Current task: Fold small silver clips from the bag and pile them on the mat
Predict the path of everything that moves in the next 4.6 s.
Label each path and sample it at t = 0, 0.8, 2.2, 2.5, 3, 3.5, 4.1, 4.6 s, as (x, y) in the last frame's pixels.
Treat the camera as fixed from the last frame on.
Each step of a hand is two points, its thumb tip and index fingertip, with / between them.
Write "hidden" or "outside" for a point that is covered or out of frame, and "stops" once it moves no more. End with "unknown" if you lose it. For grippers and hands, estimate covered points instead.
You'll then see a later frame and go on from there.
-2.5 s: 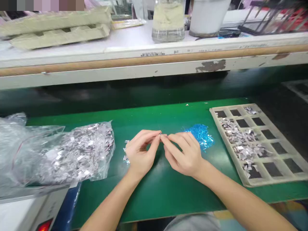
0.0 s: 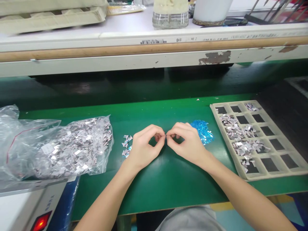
small silver clip: (166, 135) (167, 133) (168, 129) (172, 127) hidden hidden hidden hidden
left hand: (163, 136)/(166, 138) (165, 139)/(170, 137) (165, 142)/(171, 142) (166, 140)/(171, 140) (163, 137)/(166, 135) (144, 123)/(148, 122) stops
right hand: (169, 135)/(168, 140) (171, 133)/(170, 139) (176, 131)/(173, 134) (179, 128)/(175, 132) (240, 112)/(233, 116) (157, 162)/(151, 160) (180, 131)/(180, 134) (178, 129)/(181, 133)

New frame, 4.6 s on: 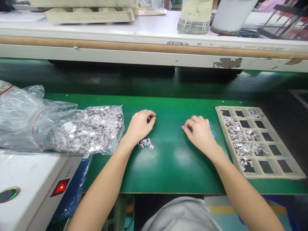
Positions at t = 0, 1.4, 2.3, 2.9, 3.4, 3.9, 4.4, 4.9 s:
small silver clip: hidden (149, 151) (174, 123) (173, 124) (167, 119) hidden hidden hidden
small silver clip: hidden hidden (156, 151) (156, 151) (156, 151) (154, 155) (165, 139) (177, 123)
left hand: (154, 117)/(157, 117) (162, 119)/(165, 120) (174, 127)/(175, 124) (173, 124)/(171, 126) (168, 117)/(166, 122) (158, 116)/(158, 118) (167, 117)/(165, 122) (179, 128)/(176, 128)
right hand: (184, 125)/(186, 129) (156, 151)/(152, 150) (174, 125)/(173, 125) (177, 125)/(175, 127) (175, 127)/(176, 131) (154, 158)/(154, 154) (162, 144)/(160, 148) (180, 122)/(178, 123)

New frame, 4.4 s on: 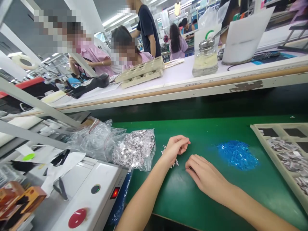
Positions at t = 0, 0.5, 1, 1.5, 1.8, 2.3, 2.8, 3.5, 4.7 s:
small silver clip: (191, 162) (201, 146) (200, 145) (193, 142) hidden hidden hidden hidden hidden
small silver clip: hidden hidden hidden hidden hidden (181, 167) (187, 161) (195, 151) (198, 146)
left hand: (190, 139)/(189, 144) (204, 150)/(202, 150) (199, 146)/(199, 150) (193, 142)/(193, 145) (177, 140)/(177, 140) (180, 133)/(179, 138) (182, 134)/(181, 140) (191, 141)/(190, 145) (199, 147)/(199, 151)
right hand: (189, 167)/(187, 171) (204, 144)/(202, 145) (203, 144)/(203, 145) (203, 148)/(202, 150) (199, 155)/(194, 152) (185, 172)/(184, 172) (184, 173)/(179, 170) (197, 153)/(193, 151) (199, 149)/(198, 151)

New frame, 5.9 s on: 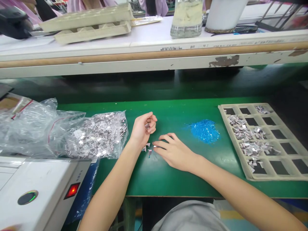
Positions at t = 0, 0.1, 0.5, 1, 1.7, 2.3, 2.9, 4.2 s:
small silver clip: (154, 147) (157, 144) (169, 132) (174, 125) (172, 126) (151, 120) hidden hidden
small silver clip: (150, 152) (150, 152) (150, 152) (150, 152) (150, 152) (150, 152) hidden (175, 125)
handful of silver clips: (147, 126) (148, 126) (153, 127) (159, 130) (158, 129) (146, 125) (150, 126) (159, 128)
left hand: (154, 113)/(155, 120) (154, 112)/(155, 120) (166, 118)/(166, 124) (174, 126)/(173, 130) (172, 126)/(171, 129) (150, 120)/(150, 120) (155, 114)/(154, 122) (175, 125)/(173, 129)
right hand: (161, 153)/(155, 151) (162, 151)/(159, 151) (172, 131)/(169, 131) (176, 125)/(176, 123) (176, 128)/(174, 130) (173, 135)/(170, 135) (160, 159)/(155, 159) (180, 125)/(179, 127)

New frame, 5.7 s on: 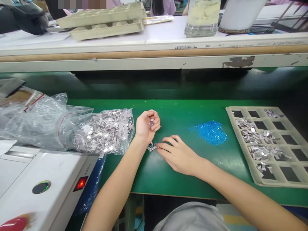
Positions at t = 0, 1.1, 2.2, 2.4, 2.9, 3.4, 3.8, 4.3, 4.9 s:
small silver clip: (156, 146) (180, 128) (164, 120) hidden hidden hidden hidden hidden hidden
small silver clip: hidden (159, 147) (159, 147) (159, 147) hidden hidden hidden (177, 130) (180, 127)
handful of silver clips: (151, 123) hidden (160, 126) (159, 126) (159, 126) (161, 127) hidden hidden hidden
left hand: (154, 113)/(155, 117) (182, 125)/(179, 130) (167, 116)/(163, 121) (164, 116)/(161, 120) (167, 114)/(163, 121) (170, 118)/(165, 124) (184, 126)/(178, 133) stops
right hand: (164, 156)/(157, 152) (181, 127)/(182, 124) (179, 136)/(175, 133) (169, 149)/(159, 143) (163, 154)/(164, 155) (169, 148)/(166, 149) (182, 129)/(180, 131) (181, 129)/(180, 129) (185, 126)/(183, 128)

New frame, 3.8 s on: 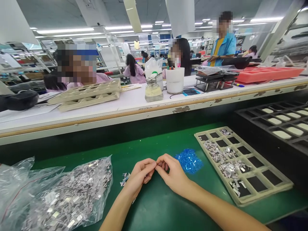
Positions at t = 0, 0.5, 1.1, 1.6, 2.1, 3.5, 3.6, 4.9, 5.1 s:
small silver clip: hidden (156, 167) (158, 162) (152, 159) (144, 155) hidden hidden hidden hidden
left hand: (158, 162)/(155, 170) (156, 162)/(154, 169) (158, 161)/(155, 168) (153, 158)/(151, 163) (145, 156)/(144, 160) (152, 159)/(152, 166) (156, 161)/(155, 170) (149, 155)/(147, 164) (145, 154)/(145, 162)
right hand: (157, 165)/(157, 167) (158, 165)/(157, 166) (160, 161)/(159, 163) (160, 164)/(158, 166) (159, 169)/(155, 167) (150, 182)/(145, 183) (156, 167)/(154, 168) (163, 170)/(162, 173) (161, 167)/(159, 171)

